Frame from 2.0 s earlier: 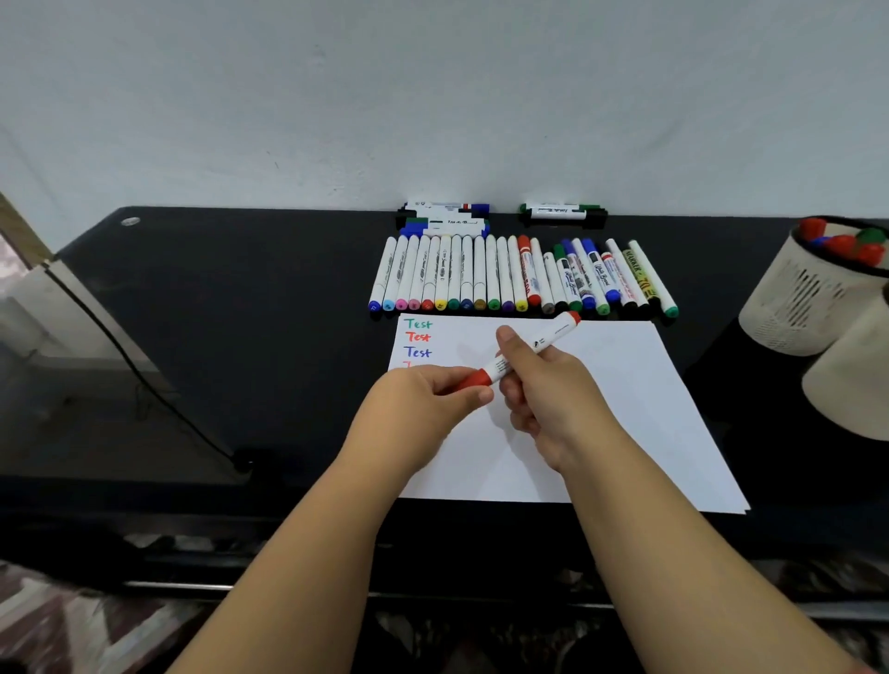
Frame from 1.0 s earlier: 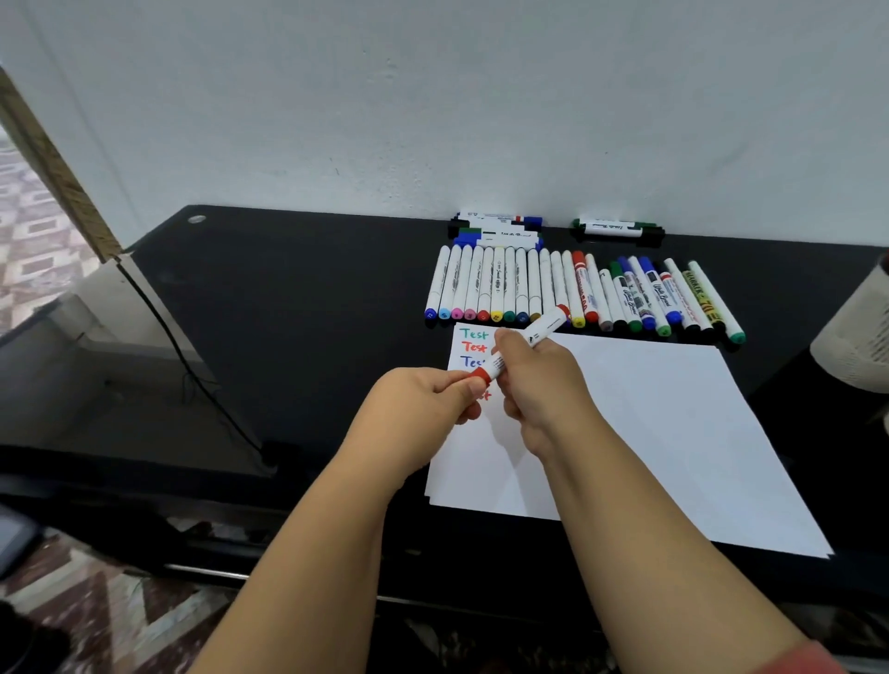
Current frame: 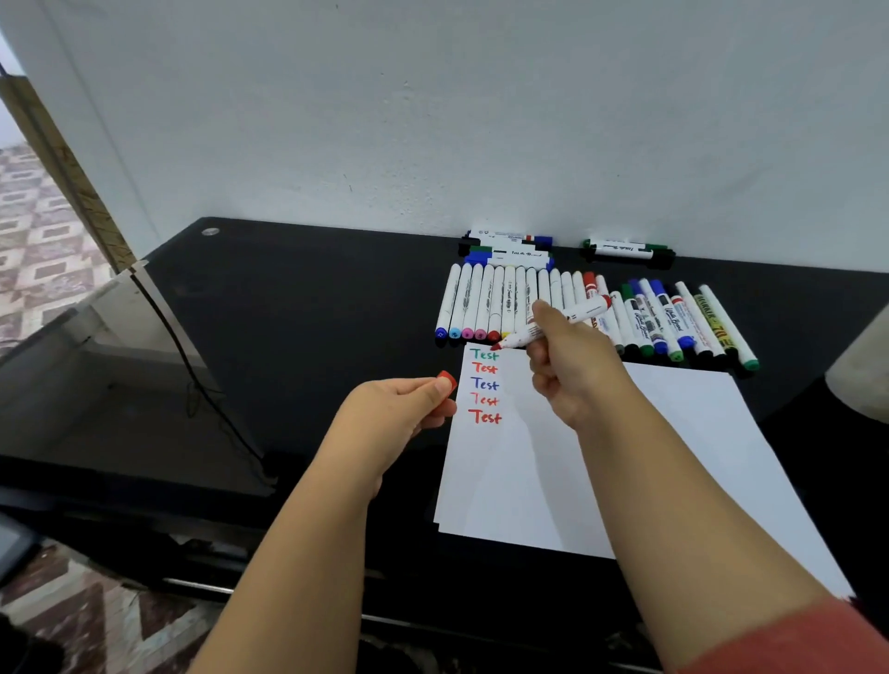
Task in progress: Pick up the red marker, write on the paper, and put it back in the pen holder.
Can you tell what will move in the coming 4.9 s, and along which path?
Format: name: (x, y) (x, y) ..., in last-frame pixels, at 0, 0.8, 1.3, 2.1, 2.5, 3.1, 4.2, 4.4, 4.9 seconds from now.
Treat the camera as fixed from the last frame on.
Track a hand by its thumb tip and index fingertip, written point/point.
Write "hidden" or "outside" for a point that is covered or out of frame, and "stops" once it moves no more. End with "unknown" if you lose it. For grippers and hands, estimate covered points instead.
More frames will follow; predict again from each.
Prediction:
red whiteboard marker: (556, 322) (543, 408) (543, 411) (550, 413) (554, 412) (584, 398) (580, 391) stops
red marker cap: (446, 381) (446, 380) (447, 379) (452, 382) (453, 382) (461, 392) (511, 404) stops
left hand: (449, 374)/(456, 383) (451, 370)/(455, 385) (453, 369)/(456, 385) (458, 375)/(461, 390) (459, 374)/(461, 389) (469, 391)/(467, 383) (525, 411)/(523, 392) (527, 408)/(524, 389) (526, 395)/(517, 368)
right hand: (533, 305)/(530, 330) (504, 381)/(523, 412) (506, 386)/(525, 414) (515, 392)/(533, 419) (523, 392)/(539, 420) (552, 373)/(568, 399) (572, 378)/(574, 393) (570, 385)/(571, 393) (566, 379)/(568, 393)

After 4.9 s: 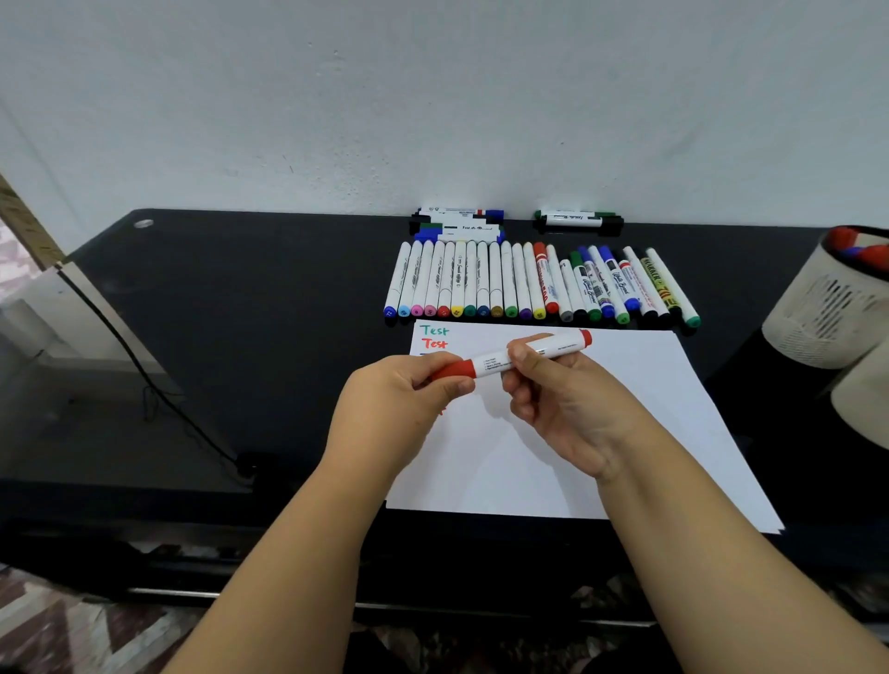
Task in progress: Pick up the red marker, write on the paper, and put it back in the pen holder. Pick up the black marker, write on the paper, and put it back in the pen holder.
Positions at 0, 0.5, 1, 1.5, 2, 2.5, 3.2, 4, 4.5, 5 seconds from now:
red whiteboard marker: (517, 356) (534, 338) (750, 269) outside outside outside outside outside stops
red marker cap: (456, 370) (479, 361) (737, 266) outside outside outside outside outside stops
left hand: (466, 364)/(459, 338) (491, 359)/(487, 357) (685, 298)/(647, 262) (698, 380)/(659, 320) (687, 381)/(652, 326) (688, 380)/(654, 326) (692, 381)/(655, 328) (579, 281)/(561, 242) (563, 276)/(553, 239) (562, 274)/(549, 240)
right hand: (504, 345)/(504, 357) (558, 312)/(580, 277) (746, 276)/(744, 260) outside outside outside outside (639, 216)/(636, 222) (598, 227)/(585, 209) (593, 217)/(588, 205)

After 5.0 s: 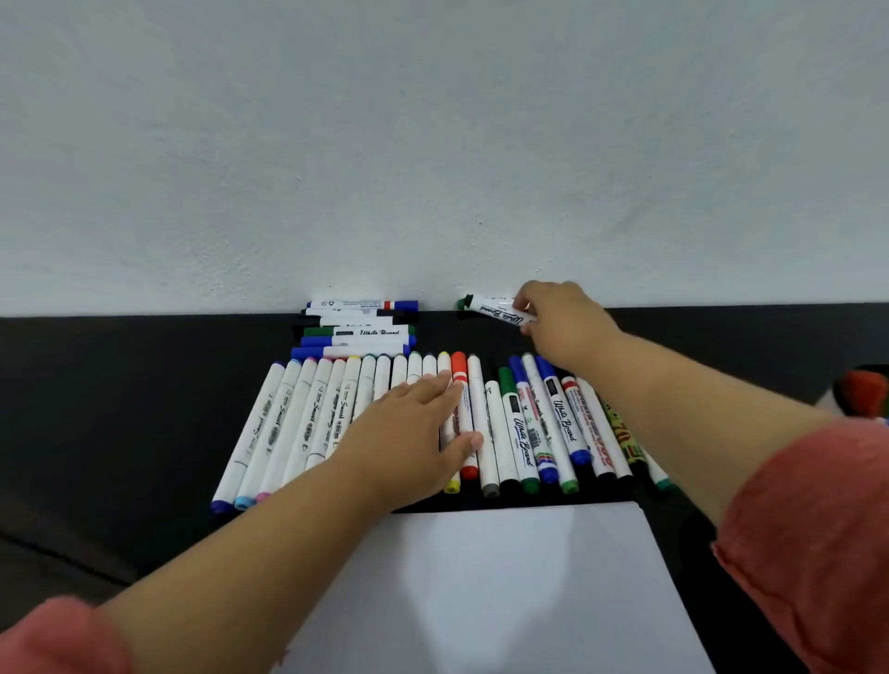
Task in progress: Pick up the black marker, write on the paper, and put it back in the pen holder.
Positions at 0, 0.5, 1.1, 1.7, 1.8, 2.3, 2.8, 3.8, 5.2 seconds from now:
black whiteboard marker: (508, 314) (528, 450) outside outside outside (443, 600) outside outside outside
black marker cap: hidden (484, 508) outside outside outside outside (199, 664) (218, 616) (223, 621)
left hand: (480, 421)/(465, 361) (483, 605)/(463, 519) outside outside outside outside outside outside/(167, 673) outside/(173, 666)
right hand: (525, 318)/(517, 299) (504, 477)/(513, 481) outside outside outside (395, 627)/outside outside outside outside

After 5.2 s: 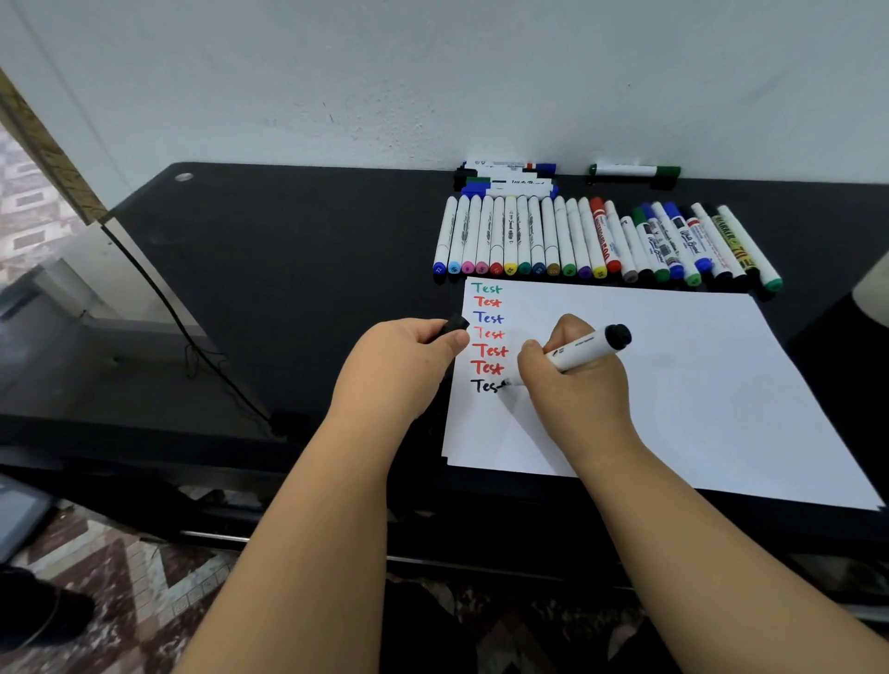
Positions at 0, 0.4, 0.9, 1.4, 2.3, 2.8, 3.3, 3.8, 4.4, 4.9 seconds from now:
black whiteboard marker: (572, 356) (599, 339) (628, 317) (614, 324) (621, 327) (608, 326) (616, 310) (672, 308) outside outside
black marker cap: (454, 325) (458, 331) (514, 345) (524, 354) (541, 353) (535, 352) (553, 345) (639, 311) outside outside
left hand: (460, 321)/(455, 314) (469, 326)/(463, 308) (533, 359)/(540, 334) (543, 363)/(553, 330) (554, 357)/(562, 360) (548, 355)/(557, 358) (572, 344)/(574, 366) (655, 306)/(636, 280) (784, 328)/(739, 266) (759, 348)/(718, 281)
right hand: (531, 337)/(555, 363) (551, 317)/(578, 343) (570, 292)/(610, 324) (563, 298)/(609, 332) (625, 319)/(619, 324) (597, 318)/(597, 331) (616, 282)/(680, 246) (680, 308)/(664, 284) outside outside

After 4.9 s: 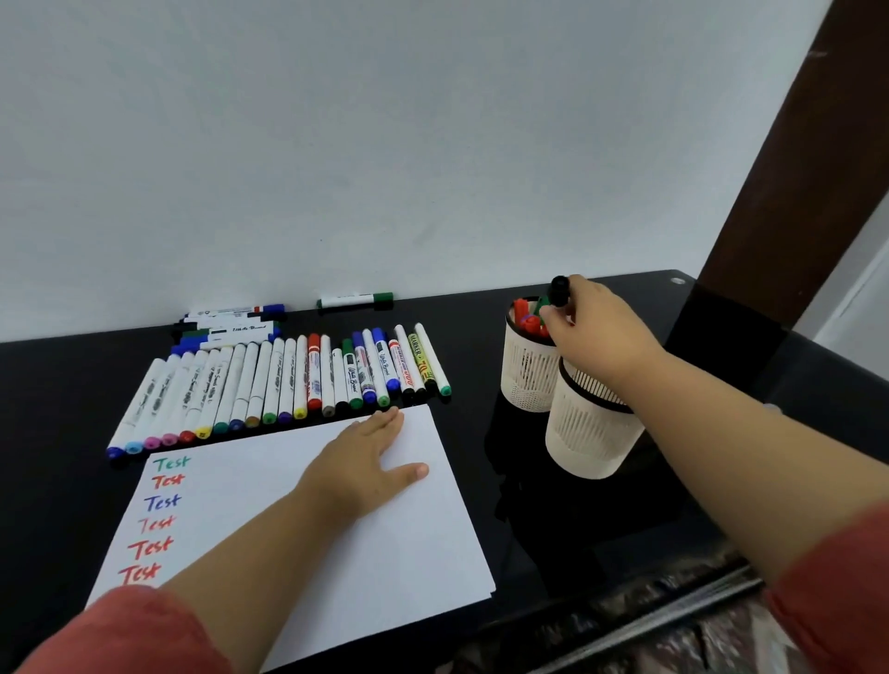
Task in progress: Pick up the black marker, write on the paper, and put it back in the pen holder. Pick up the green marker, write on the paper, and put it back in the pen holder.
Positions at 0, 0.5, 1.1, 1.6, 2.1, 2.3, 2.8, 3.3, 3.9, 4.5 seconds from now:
green whiteboard marker: (354, 300) (354, 300) (354, 300) (354, 300) (354, 300) (354, 300) (351, 313) (322, 332) (271, 473) (238, 501)
green marker cap: (383, 297) (383, 297) (383, 297) (383, 297) hidden hidden hidden (332, 376) (233, 538) (194, 560)
left hand: (425, 457)/(398, 400) (424, 457)/(399, 400) (423, 459)/(398, 402) (401, 414)/(383, 375) (308, 374)/(297, 333) (307, 373)/(298, 333) (307, 376)/(299, 337) (305, 386)/(297, 365) (234, 540)/(249, 521) (186, 563)/(206, 541)
right hand: (543, 302)/(551, 302) (558, 302)/(562, 263) (555, 296)/(555, 315) (448, 303)/(455, 311) (355, 304)/(352, 286) (351, 306)/(343, 286) (357, 309)/(348, 300) (305, 312)/(308, 304) (246, 455)/(265, 491) (212, 473)/(233, 515)

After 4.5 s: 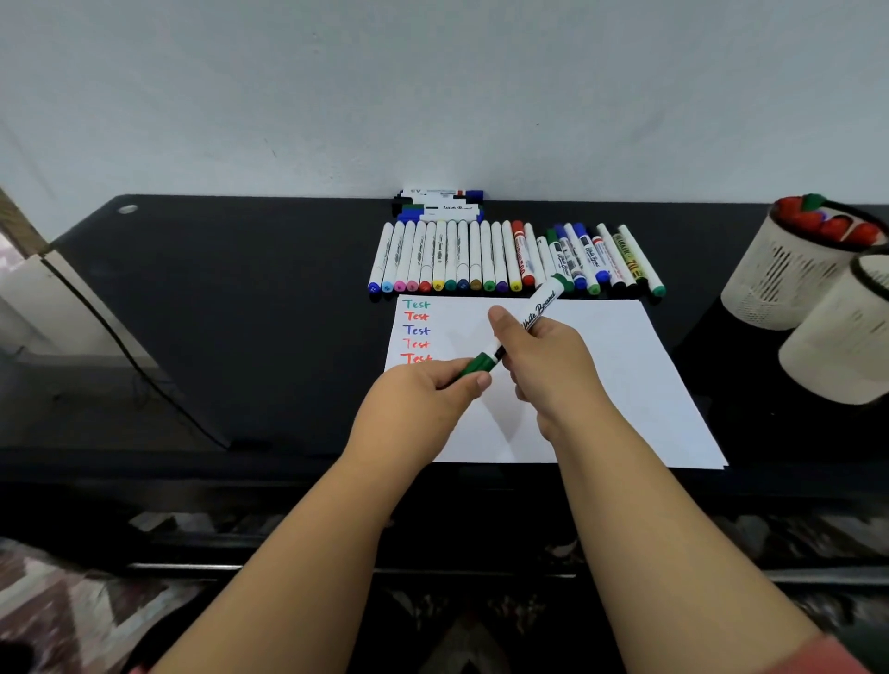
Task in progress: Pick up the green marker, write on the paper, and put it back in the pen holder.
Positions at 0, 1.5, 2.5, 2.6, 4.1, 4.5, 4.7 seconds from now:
green whiteboard marker: (514, 329) (471, 320) (494, 363) (487, 368) (473, 382) (479, 383) (481, 382)
green marker cap: (476, 367) (435, 362) (381, 350) (381, 348) (393, 349) stops
left hand: (482, 363)/(485, 355) (430, 356)/(441, 376) (376, 345)/(377, 327) (375, 345)/(377, 329) (385, 345)/(389, 330) stops
right hand: (493, 302)/(503, 341) (451, 307)/(447, 331) (449, 342)/(475, 370) (442, 346)/(465, 375) (431, 365)/(458, 386) (441, 368)/(466, 387) (445, 366)/(471, 386)

